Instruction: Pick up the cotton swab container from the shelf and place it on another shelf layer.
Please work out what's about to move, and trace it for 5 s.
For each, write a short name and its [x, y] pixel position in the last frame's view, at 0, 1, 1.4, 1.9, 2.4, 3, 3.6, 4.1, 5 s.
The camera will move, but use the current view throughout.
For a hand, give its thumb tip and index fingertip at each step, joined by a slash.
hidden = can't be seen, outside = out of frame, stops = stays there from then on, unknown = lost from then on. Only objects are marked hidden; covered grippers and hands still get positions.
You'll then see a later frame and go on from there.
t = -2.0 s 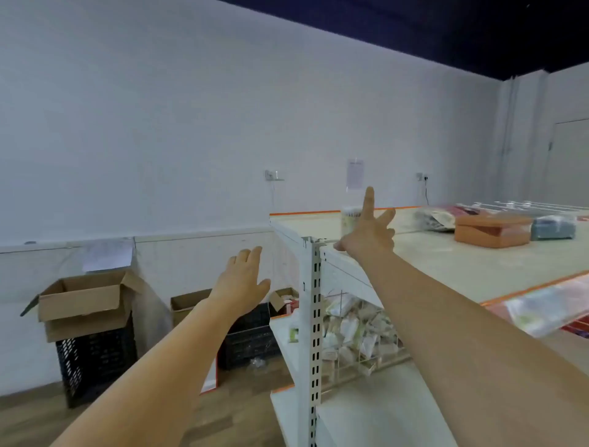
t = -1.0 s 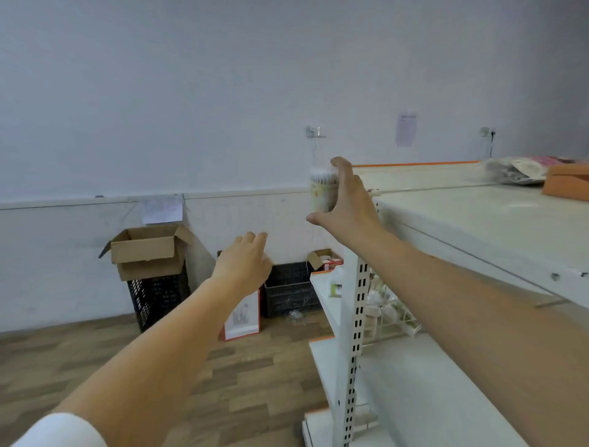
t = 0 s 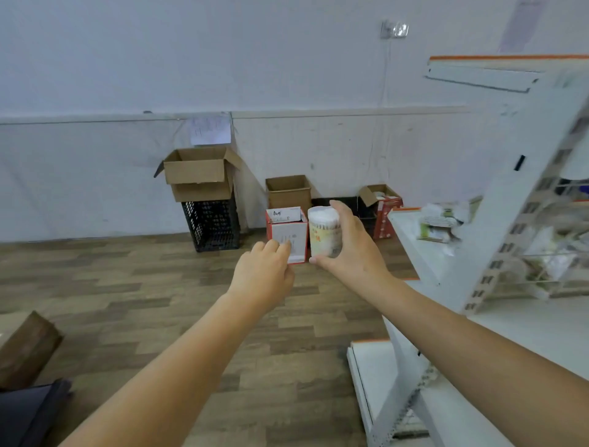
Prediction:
clear cotton swab container: [324, 232] [309, 163] [334, 150] [390, 142] [458, 142] [534, 153] outside outside outside
left hand: [291, 258]/[288, 237] [291, 173]/[291, 168] [316, 155]/[319, 150] [372, 148]/[374, 148] [435, 147]/[436, 151] [514, 156]/[522, 163] outside outside outside
right hand: [308, 256]/[330, 198] [302, 173]/[314, 149] [324, 157]/[340, 138] [379, 148]/[397, 133] [445, 146]/[470, 133] [519, 155]/[552, 145] outside outside outside

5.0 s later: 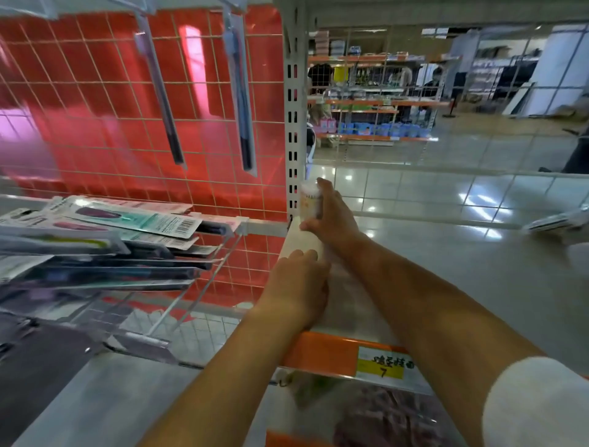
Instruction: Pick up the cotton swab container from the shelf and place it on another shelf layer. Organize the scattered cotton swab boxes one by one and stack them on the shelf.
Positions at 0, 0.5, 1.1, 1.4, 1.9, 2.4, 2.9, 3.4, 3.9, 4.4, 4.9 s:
clear cotton swab container: hidden hidden outside outside outside outside outside [568, 251] [534, 267] [521, 264] [434, 243]
left hand: [324, 265]/[324, 260] [328, 262]/[327, 260] [330, 262]/[321, 252] [402, 265]/[391, 246] [587, 295]/[565, 280] [587, 308]/[569, 295] [572, 295]/[557, 272] outside/[526, 230] [528, 292]/[527, 230] [518, 270]/[535, 177] [371, 272]/[367, 246]
right hand: [298, 227]/[314, 180] [301, 226]/[337, 170] [351, 244]/[350, 205] [423, 262]/[411, 218] outside outside outside [553, 236]/[577, 220] [548, 257]/[568, 217] [502, 293]/[509, 217] [427, 267]/[438, 207]

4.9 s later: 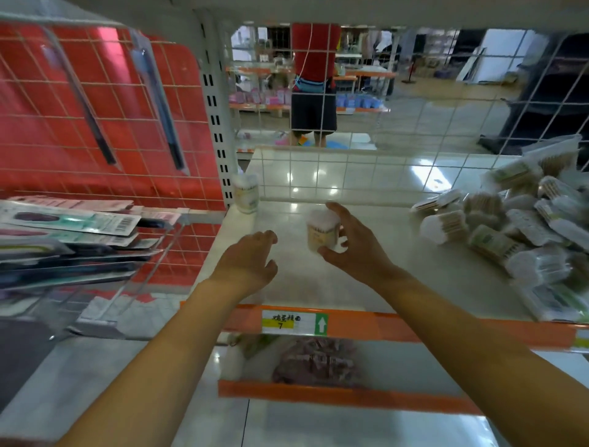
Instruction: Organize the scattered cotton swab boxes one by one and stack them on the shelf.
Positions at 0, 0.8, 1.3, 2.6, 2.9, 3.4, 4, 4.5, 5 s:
clear cotton swab container: [323, 230] [240, 207] [243, 199] stops
clear cotton swab container: [537, 266] [537, 266] [537, 266] [537, 266] [537, 266] [537, 266] [512, 265] [509, 256] [423, 255]
left hand: [277, 255]/[277, 234] [242, 252]/[247, 243] [242, 248]/[248, 229] [306, 256]/[310, 244] [358, 260]/[359, 250] [436, 269]/[437, 258] [451, 274]/[455, 267] [438, 276]/[446, 269] [420, 289]/[401, 235]
right hand: [319, 248]/[328, 201] [237, 220]/[247, 180] [236, 216]/[249, 205] [333, 257]/[335, 247] [395, 259]/[396, 246] [517, 255]/[512, 234] [496, 284]/[508, 269] [499, 268]/[511, 244] [434, 249]/[432, 232]

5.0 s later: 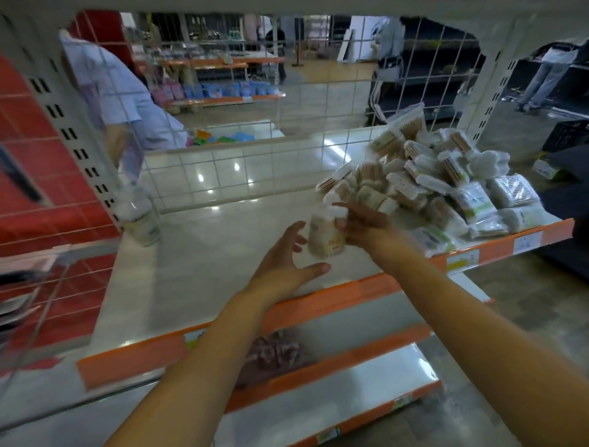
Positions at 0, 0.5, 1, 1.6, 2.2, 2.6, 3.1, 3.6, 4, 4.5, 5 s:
clear cotton swab container: [327, 232] [270, 227] [248, 255] [209, 247] [139, 246] [134, 236] stops
left hand: [330, 264]/[305, 218] [275, 249]/[261, 224] [259, 257]/[252, 218] [189, 265]/[182, 238] [138, 286]/[143, 281] [137, 280]/[146, 269] [140, 278]/[148, 269] [151, 277]/[156, 266] [207, 251]/[208, 235] [290, 253]/[288, 238] [372, 242]/[368, 228]
right hand: [333, 225]/[329, 210] [286, 215]/[286, 199] [256, 272]/[250, 215] [210, 255]/[211, 224] [134, 255]/[138, 225] [134, 242]/[132, 214] [130, 240]/[132, 213] [183, 263]/[180, 229] [234, 261]/[228, 230] [311, 244]/[308, 220] [398, 224]/[380, 210]

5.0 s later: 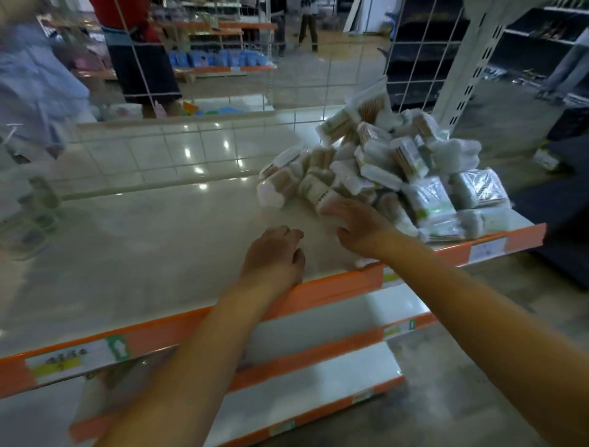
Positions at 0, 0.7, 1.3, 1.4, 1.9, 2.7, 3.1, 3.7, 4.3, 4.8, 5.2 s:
flat cotton swab pack with green label: [366, 243] [357, 244] [251, 209] [236, 214] [202, 221] [204, 220] [194, 208] [230, 177] [224, 171] [225, 169] [220, 166]
left hand: [299, 244]/[301, 226] [307, 248]/[303, 226] [232, 247]/[219, 220] [215, 245]/[207, 227] [175, 225]/[166, 214] [183, 233]/[178, 222] [201, 234]/[191, 227] [193, 240]/[198, 225] [193, 236]/[203, 227] [193, 242]/[203, 236] [226, 232]/[233, 218]
right hand: [334, 223]/[318, 206] [353, 242]/[329, 217] [248, 202]/[250, 186] [234, 207]/[236, 191] [215, 215]/[225, 185] [206, 211]/[223, 181] [180, 215]/[189, 220] [235, 168]/[237, 162] [238, 161]/[238, 161] [242, 152]/[248, 145] [248, 194]/[238, 192]

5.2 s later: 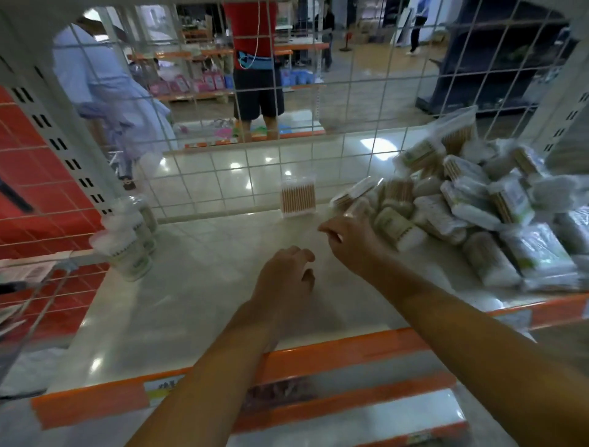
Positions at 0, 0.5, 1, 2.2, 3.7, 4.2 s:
clear cotton swab container: [399, 229] [394, 219] [395, 212] [347, 243] [326, 248] [320, 247]
left hand: [308, 266]/[314, 251] [360, 275]/[367, 263] [362, 274]/[361, 265] [349, 254]/[348, 241] [314, 253]/[317, 218] [328, 253]/[305, 224]
right hand: [330, 228]/[318, 225] [395, 230]/[385, 226] [382, 225]/[378, 196] [362, 245]/[340, 223] [345, 252]/[335, 239] [309, 277]/[323, 213]

